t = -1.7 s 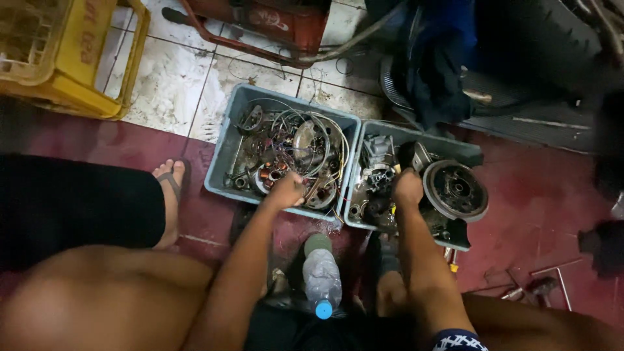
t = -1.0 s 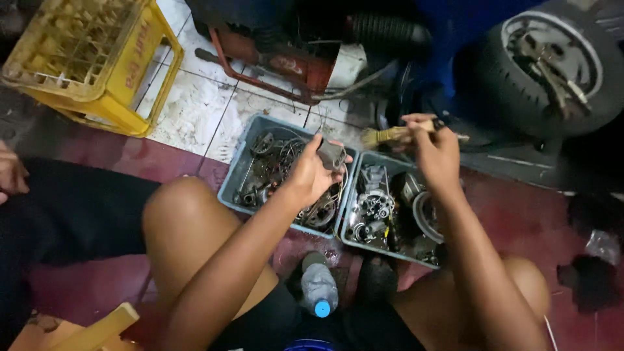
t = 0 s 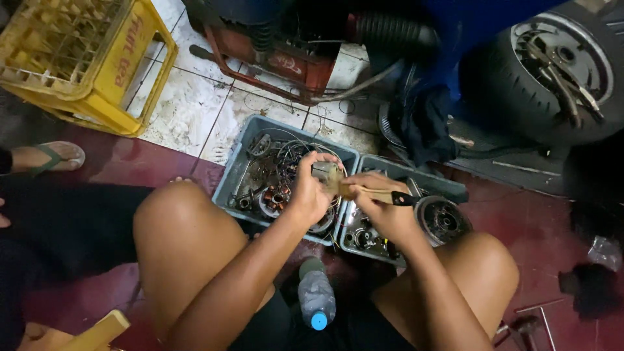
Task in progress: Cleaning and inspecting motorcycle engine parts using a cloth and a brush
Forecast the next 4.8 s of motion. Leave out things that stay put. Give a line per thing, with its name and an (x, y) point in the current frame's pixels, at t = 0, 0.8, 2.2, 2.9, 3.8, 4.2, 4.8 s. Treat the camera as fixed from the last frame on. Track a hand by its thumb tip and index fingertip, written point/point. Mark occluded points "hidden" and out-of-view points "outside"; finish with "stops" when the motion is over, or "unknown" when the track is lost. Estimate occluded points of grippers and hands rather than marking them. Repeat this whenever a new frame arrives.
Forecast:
wooden-handled paintbrush with black tip: (371, 193) (366, 184) (359, 201) (355, 200) (350, 204) (342, 210) (341, 212)
left hand: (312, 151)/(331, 159) (313, 151)/(329, 160) (314, 154)/(324, 147) (309, 149)/(327, 149) (301, 155)/(313, 153) (304, 152)/(314, 152) (307, 153)/(318, 150)
right hand: (351, 185)/(345, 183) (349, 177)/(341, 173) (341, 189)/(336, 178) (342, 183)/(338, 172) (337, 192)/(333, 182) (322, 199)/(318, 192) (328, 199)/(322, 194)

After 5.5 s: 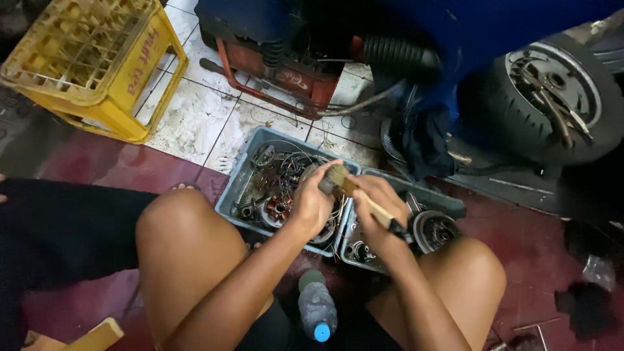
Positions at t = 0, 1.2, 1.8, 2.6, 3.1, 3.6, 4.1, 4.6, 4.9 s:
small cylindrical metal engine part: (329, 182) (312, 178) (312, 185) (309, 186) (311, 184) (312, 185) (316, 182) (331, 188) (326, 186)
wooden-handled paintbrush with black tip: (371, 204) (355, 208) (361, 205) (358, 215) (348, 225) (360, 208) (353, 216) (367, 205) (367, 202)
left hand: (322, 167)/(339, 158) (301, 161)/(319, 175) (310, 157)/(315, 174) (302, 153)/(308, 177) (301, 158)/(314, 178) (304, 164)/(313, 178) (313, 161)/(326, 176) (330, 171)/(334, 185) (322, 167)/(329, 180)
right hand: (356, 191)/(349, 181) (341, 197)/(334, 192) (343, 196)/(334, 190) (340, 207)/(333, 203) (329, 211)/(322, 206) (345, 207)/(332, 209) (330, 206)/(324, 201) (347, 197)/(347, 195) (347, 195)/(345, 194)

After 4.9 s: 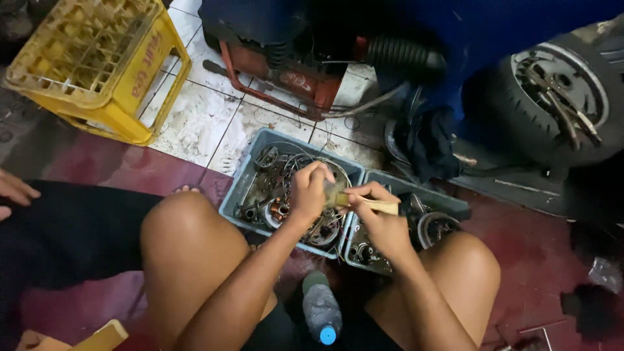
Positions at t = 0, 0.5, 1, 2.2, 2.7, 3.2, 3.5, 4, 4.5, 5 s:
small cylindrical metal engine part: (330, 187) (318, 178) (308, 180) (307, 189) (316, 182) (315, 165) (311, 163) (312, 163) (329, 169) (331, 189)
wooden-handled paintbrush with black tip: (371, 204) (381, 194) (364, 205) (354, 210) (364, 200) (360, 191) (348, 204) (342, 209) (370, 224) (351, 241)
left hand: (326, 167)/(333, 181) (320, 165)/(323, 174) (307, 159)/(314, 174) (308, 156)/(318, 172) (301, 162)/(318, 173) (306, 148)/(324, 161) (300, 146)/(321, 156) (301, 149)/(320, 153) (323, 153)/(336, 153) (319, 176)/(338, 175)
right hand: (351, 197)/(349, 195) (367, 190)/(363, 188) (342, 192)/(342, 192) (340, 196)/(333, 199) (344, 189)/(344, 190) (351, 177)/(348, 176) (345, 189)/(343, 185) (340, 197)/(340, 191) (370, 212)/(370, 204) (341, 220)/(340, 212)

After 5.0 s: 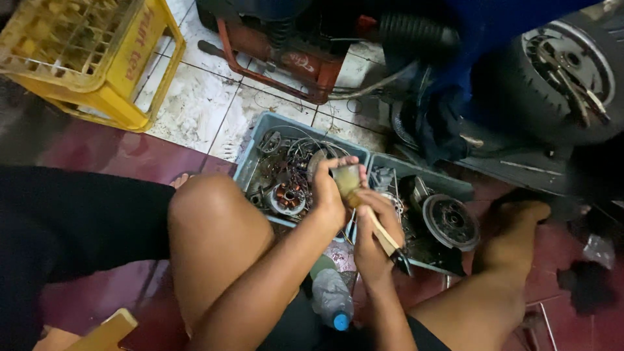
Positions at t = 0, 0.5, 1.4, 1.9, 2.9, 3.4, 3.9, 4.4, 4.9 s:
small cylindrical metal engine part: (344, 175) (321, 183) (335, 195) (327, 193) (331, 197) (334, 200) (334, 208) (335, 204) (333, 200)
wooden-handled paintbrush with black tip: (375, 225) (355, 223) (373, 236) (356, 239) (361, 235) (364, 237) (376, 241) (364, 238) (370, 236)
left hand: (332, 161)/(351, 161) (307, 167)/(322, 173) (318, 186)/(345, 186) (311, 190)/(334, 184) (312, 193)/(334, 188) (319, 194)/(340, 190) (321, 204)/(341, 198) (319, 199)/(340, 194) (318, 197)/(339, 192)
right hand: (364, 204)/(362, 196) (344, 206)/(338, 200) (362, 219)/(356, 212) (345, 223)/(338, 217) (352, 220)/(345, 216) (356, 220)/(350, 214) (366, 223)/(361, 216) (354, 222)/(348, 217) (359, 221)/(353, 216)

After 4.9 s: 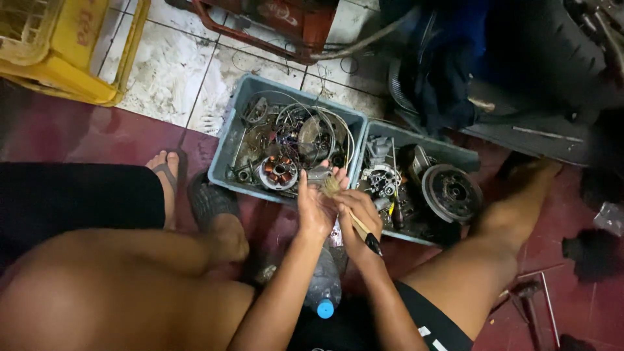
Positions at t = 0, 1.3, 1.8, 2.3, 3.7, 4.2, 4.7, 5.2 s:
small cylindrical metal engine part: (319, 175) (318, 188) (315, 188) (330, 190) (321, 193) (318, 198) (320, 196) (315, 184)
left hand: (301, 174)/(326, 167) (304, 173)/(329, 176) (301, 168)/(332, 164) (324, 175)/(342, 167) (303, 185)/(328, 187) (298, 187)/(327, 189) (308, 185)/(327, 184) (303, 175)/(308, 157)

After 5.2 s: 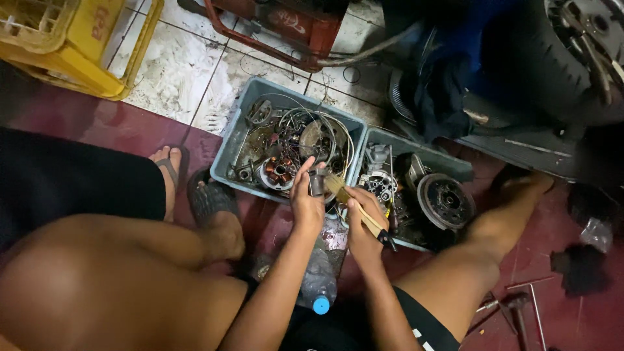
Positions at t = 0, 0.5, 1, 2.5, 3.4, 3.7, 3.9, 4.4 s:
small cylindrical metal engine part: (317, 182) (323, 181) (316, 185) (311, 189) (315, 194) (318, 190) (316, 190) (312, 196)
wooden-handled paintbrush with black tip: (363, 214) (345, 220) (357, 216) (355, 224) (361, 227) (367, 221) (365, 221) (356, 212)
left hand: (306, 172)/(311, 156) (312, 170)/(320, 158) (303, 173)/(322, 166) (301, 181)/(311, 180) (308, 183)/(311, 186) (308, 175)/(315, 180) (308, 173)/(316, 181) (302, 170)/(312, 187)
right hand: (353, 199)/(348, 189) (332, 203)/(329, 194) (343, 203)/(335, 195) (342, 209)/(336, 201) (347, 214)/(341, 207) (361, 214)/(354, 205) (359, 213)/(356, 202) (344, 203)/(335, 198)

